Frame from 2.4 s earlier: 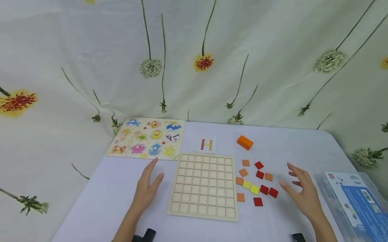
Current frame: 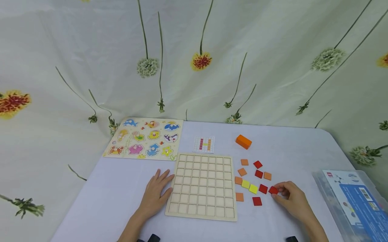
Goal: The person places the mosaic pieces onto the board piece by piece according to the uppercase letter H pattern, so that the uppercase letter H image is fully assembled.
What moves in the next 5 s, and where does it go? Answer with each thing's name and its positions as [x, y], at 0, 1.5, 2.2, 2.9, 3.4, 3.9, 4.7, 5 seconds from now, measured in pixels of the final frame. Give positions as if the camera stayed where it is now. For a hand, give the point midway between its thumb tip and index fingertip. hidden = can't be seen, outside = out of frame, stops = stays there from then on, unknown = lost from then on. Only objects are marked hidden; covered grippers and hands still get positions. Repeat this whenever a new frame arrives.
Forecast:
red square mosaic tile: [273, 190] [197, 164] stops
right hand: [265, 191] [190, 165] [188, 167] [226, 168] [260, 175] [262, 180] [257, 187] [255, 188]

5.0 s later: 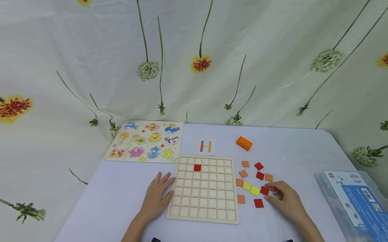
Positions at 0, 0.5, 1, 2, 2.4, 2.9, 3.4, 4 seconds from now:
red square mosaic tile: [265, 191] [265, 190] [267, 188] [213, 168] [199, 171] [197, 174] stops
right hand: [257, 190] [257, 191] [259, 188] [207, 169] [192, 172] [190, 175] [191, 175] [218, 176]

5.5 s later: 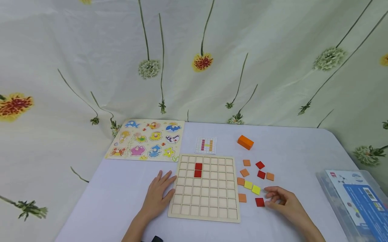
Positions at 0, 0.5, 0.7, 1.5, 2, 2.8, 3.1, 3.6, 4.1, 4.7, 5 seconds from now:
red square mosaic tile: [260, 202] [260, 202] [260, 201] [260, 195] [225, 176] [198, 179] [197, 181] stops
right hand: [256, 194] [252, 199] [253, 200] [253, 197] [220, 178] [193, 180] [191, 182] [191, 183] [209, 175] [251, 167] [256, 168]

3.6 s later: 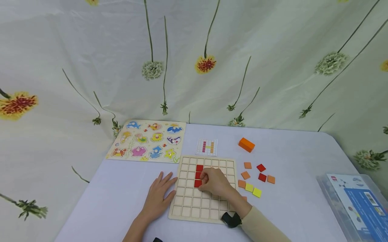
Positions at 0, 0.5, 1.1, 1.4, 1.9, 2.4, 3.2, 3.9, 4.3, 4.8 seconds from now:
red square mosaic tile: [263, 177] [263, 177] [263, 177] [263, 177] [263, 177] [263, 177] [263, 177] [265, 173] [263, 170] [242, 170]
right hand: [192, 185] [210, 176] [253, 169] [257, 170] [257, 174] [256, 176] [256, 177] [257, 174] [255, 171] [234, 171]

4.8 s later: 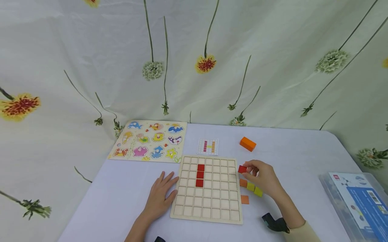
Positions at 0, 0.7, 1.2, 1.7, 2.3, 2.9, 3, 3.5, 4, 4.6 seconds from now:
red square mosaic tile: [243, 169] [205, 185] [200, 191] stops
right hand: [235, 170] [199, 186] [193, 191] [192, 192] [192, 192] [215, 175] [223, 170] [254, 158] [257, 162] [255, 166]

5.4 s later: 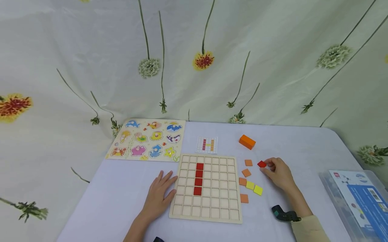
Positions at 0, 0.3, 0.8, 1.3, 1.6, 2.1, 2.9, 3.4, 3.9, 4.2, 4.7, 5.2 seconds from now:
red square mosaic tile: [262, 164] [263, 163] [260, 163] [245, 169] [232, 177] [206, 195] [196, 202] stops
right hand: [255, 166] [256, 164] [254, 163] [238, 169] [226, 178] [201, 196] [192, 202] [192, 201] [200, 195] [229, 183] [257, 178] [251, 185]

